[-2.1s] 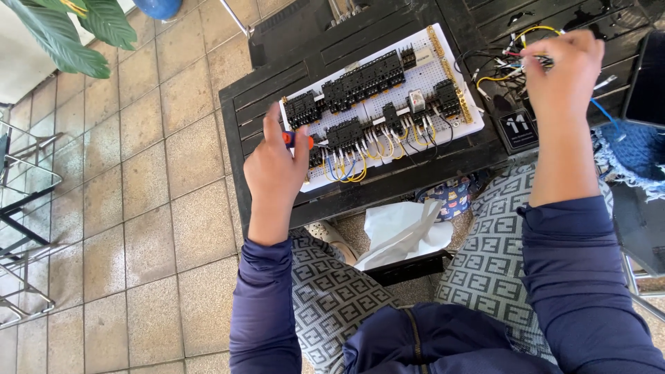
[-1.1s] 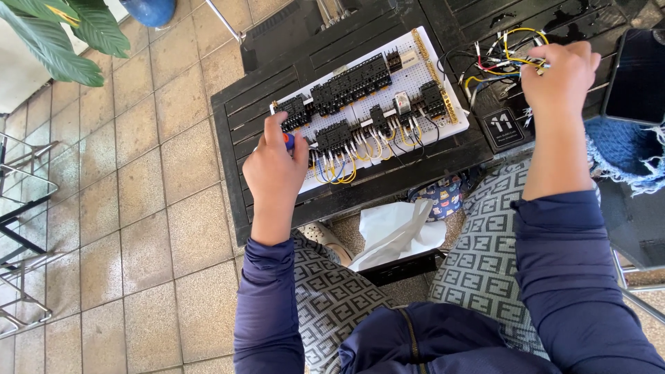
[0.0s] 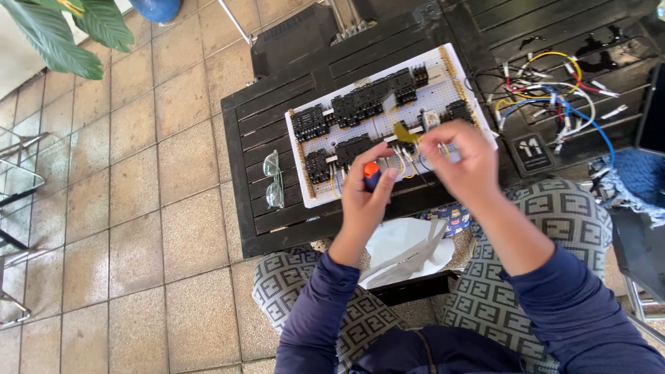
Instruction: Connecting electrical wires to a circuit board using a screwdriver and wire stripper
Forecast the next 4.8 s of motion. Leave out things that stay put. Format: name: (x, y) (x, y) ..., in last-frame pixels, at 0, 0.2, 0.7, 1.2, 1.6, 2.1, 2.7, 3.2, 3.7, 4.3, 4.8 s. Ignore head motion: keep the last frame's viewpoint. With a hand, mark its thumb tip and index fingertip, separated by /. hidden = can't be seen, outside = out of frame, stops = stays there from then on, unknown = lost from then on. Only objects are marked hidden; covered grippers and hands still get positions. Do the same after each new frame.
orange and blue screwdriver: (372, 176) (354, 186) (334, 207) (317, 211) (327, 213) (331, 197) (316, 170) (317, 157) (336, 157) (335, 150) hidden
short yellow wire with white ends: (405, 133) (366, 167) (350, 195) (345, 196) (355, 210) (360, 208) (354, 212) stops
left hand: (395, 171)/(385, 145) (371, 174)/(369, 175) (344, 190)/(345, 195) (310, 187)/(311, 194) (334, 191)/(334, 197) (344, 187)/(345, 190) (324, 172)/(313, 159) (320, 159)/(311, 143) (343, 160)/(353, 139) (354, 143)/(341, 116) (341, 152)/(353, 136)
right hand: (416, 142)/(419, 140) (383, 167)/(381, 166) (362, 192)/(363, 194) (362, 189)/(365, 194) (373, 185)/(369, 176) (367, 181)/(368, 170) (359, 181)/(361, 178) (360, 179)/(363, 182) (363, 181)/(365, 184) (360, 182)/(366, 189) (361, 180)/(366, 181)

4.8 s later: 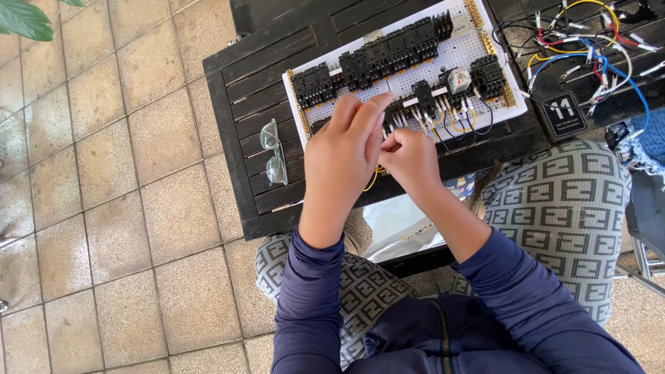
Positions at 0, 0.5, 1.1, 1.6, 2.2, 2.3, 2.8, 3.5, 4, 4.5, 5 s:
orange and blue screwdriver: hidden hidden hidden (377, 124) hidden hidden hidden (380, 120) (378, 117) (374, 114) (370, 110)
left hand: (375, 116)/(390, 96) (390, 118)/(377, 105) (388, 106)/(354, 93) (386, 114)/(375, 55) (390, 107)/(385, 72) (393, 107)/(370, 91) (396, 114)/(383, 69) (392, 118)/(383, 75) (389, 118)/(392, 79) (394, 121)/(390, 87) (365, 104)/(383, 65)
right hand: (379, 150)/(383, 151) (382, 151)/(386, 154) (377, 156)/(383, 160) (376, 155)/(388, 162) (377, 154)/(384, 162) (378, 154)/(384, 161) (380, 155)/(384, 161) (374, 148)/(384, 159) (378, 151)/(385, 160) (380, 151)/(395, 164) (374, 146)/(379, 151)

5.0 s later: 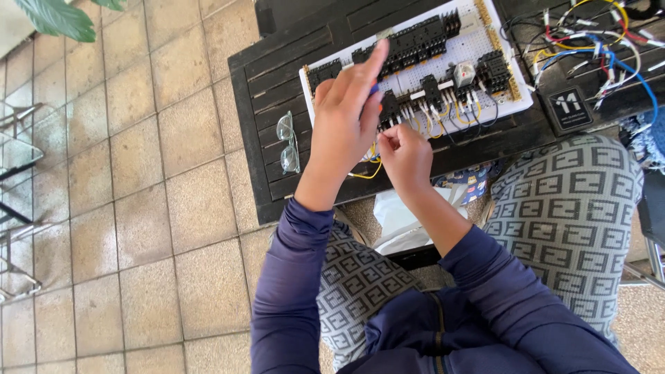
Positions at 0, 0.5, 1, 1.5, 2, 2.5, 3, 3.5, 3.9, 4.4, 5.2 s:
orange and blue screwdriver: (373, 93) (358, 99) (379, 92) (372, 101) (344, 106) (319, 101) (326, 101) (325, 101) (324, 102) (330, 106) (333, 98)
short yellow wire with white ends: (371, 177) (371, 173) (372, 175) (373, 174) (365, 176) (367, 166) (368, 163) (355, 156) (352, 147) hidden hidden
left hand: (370, 90)/(384, 51) (362, 98)/(350, 67) (391, 95)/(394, 70) (375, 93)/(380, 70) (354, 106)/(342, 79) (331, 100)/(321, 77) (336, 98)/(329, 74) (335, 100)/(331, 74) (331, 100)/(327, 74) (342, 91)/(332, 97) (340, 91)/(332, 84)
right hand: (382, 136)/(386, 141) (382, 136)/(389, 134) (385, 137)/(392, 137) (383, 136)/(390, 137) (369, 165)/(369, 165) (348, 187)/(351, 186) (361, 146)/(363, 148) (362, 143)/(361, 152) (360, 142)/(363, 154) (361, 146)/(366, 149) (368, 145)/(372, 158)

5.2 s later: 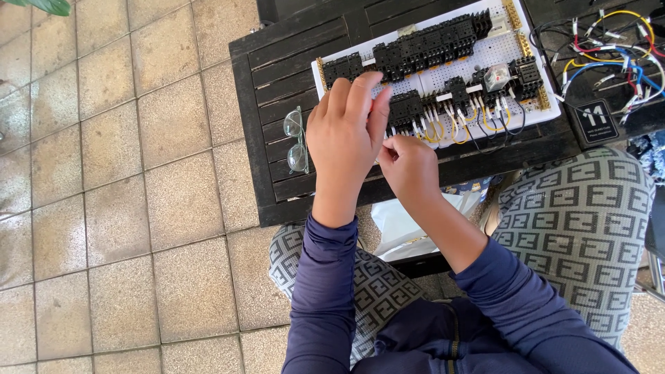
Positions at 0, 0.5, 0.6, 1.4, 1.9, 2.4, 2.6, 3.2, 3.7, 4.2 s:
orange and blue screwdriver: (375, 96) (375, 115) (378, 110) (367, 108) (369, 107) stops
left hand: (385, 88)/(375, 79) (380, 104)/(385, 69) (384, 112)/(386, 58) (387, 95)/(372, 77) (384, 96)/(373, 74) (391, 99)/(371, 82) stops
right hand: (389, 147)/(394, 162) (391, 145)/(389, 147) (386, 139)/(389, 141) (383, 143)/(391, 152) (386, 141)/(388, 144) (388, 142)/(393, 149) (387, 139)/(391, 147) (390, 135)/(394, 144) (382, 140)/(393, 147) (391, 146)/(396, 156)

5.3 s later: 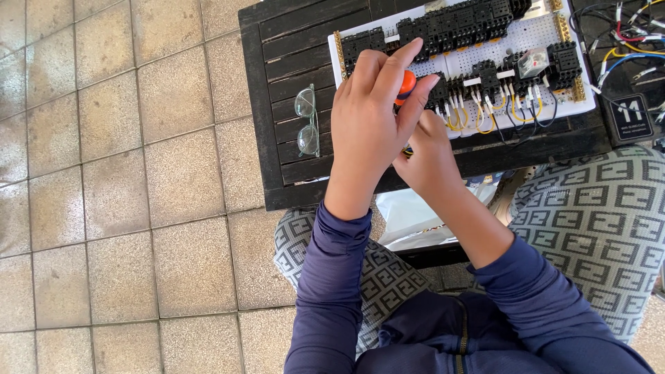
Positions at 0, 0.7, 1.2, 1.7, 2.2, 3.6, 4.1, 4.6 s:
left hand: (431, 79)/(413, 44) (433, 77)/(418, 45) (433, 79)/(420, 47) (433, 78)/(421, 46) (434, 79)/(420, 46) (433, 78)/(419, 46) (433, 79)/(419, 46) (410, 71)/(410, 49)
right hand: (399, 136)/(402, 131) (412, 150)/(415, 152) (418, 138)/(419, 156) (423, 141)/(420, 155) (414, 139)/(421, 161) (413, 137)/(421, 160) (416, 140)/(421, 156) (417, 139)/(416, 153)

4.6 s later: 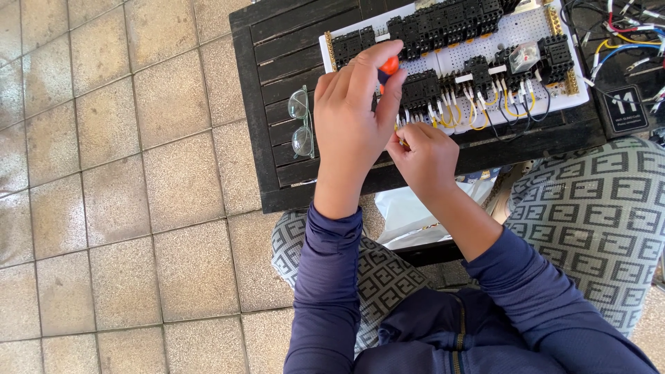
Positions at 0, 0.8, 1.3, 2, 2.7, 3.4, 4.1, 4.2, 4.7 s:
orange and blue screwdriver: (386, 75) (394, 75) (400, 75) (392, 92) (417, 103) (390, 84) (400, 105) hidden hidden
left hand: (396, 70)/(395, 47) (397, 71)/(416, 46) (387, 78)/(403, 41) (415, 74)/(418, 56) (393, 112)/(437, 57) (405, 79)/(404, 56) (422, 86)/(433, 56) (421, 75)/(432, 57) (396, 68)/(396, 37)

